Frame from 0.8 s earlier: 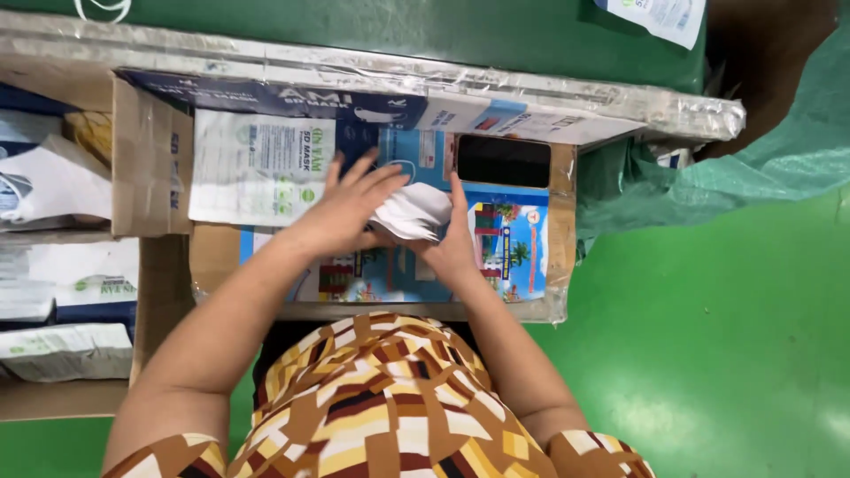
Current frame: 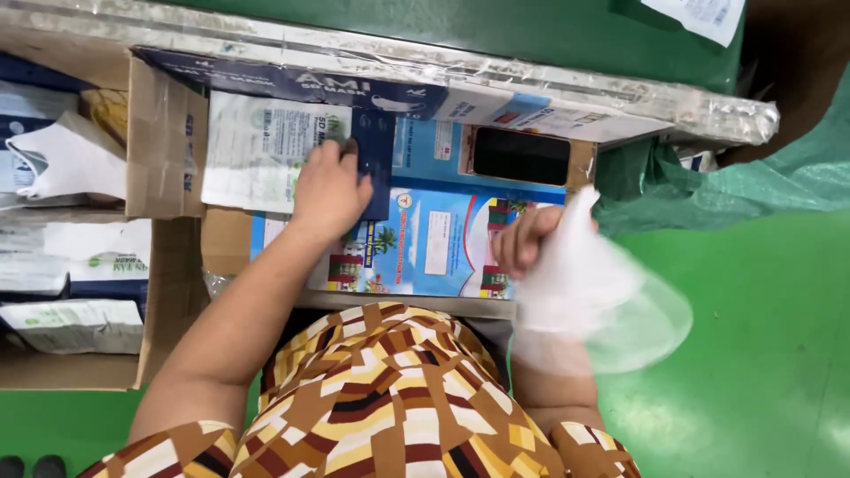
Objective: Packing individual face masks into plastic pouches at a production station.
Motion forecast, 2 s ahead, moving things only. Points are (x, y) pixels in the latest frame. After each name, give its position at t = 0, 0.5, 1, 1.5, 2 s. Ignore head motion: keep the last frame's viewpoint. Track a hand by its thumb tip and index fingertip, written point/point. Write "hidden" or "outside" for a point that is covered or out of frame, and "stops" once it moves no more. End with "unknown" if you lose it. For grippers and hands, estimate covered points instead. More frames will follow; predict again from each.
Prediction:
bunch of white face masks: (578, 272) (434, 197) (422, 184) (425, 185) (420, 231)
white and navy plastic pouch: (292, 155) (284, 153) (350, 144) (357, 146) (393, 171)
left hand: (367, 178)/(357, 151) (350, 148)/(339, 142) (392, 184)/(388, 178) (389, 181)/(384, 173) (417, 206)/(408, 202)
right hand: (492, 198)/(486, 200) (446, 218)/(438, 194) (410, 186)/(401, 196) (401, 201)/(401, 195) (419, 232)/(432, 215)

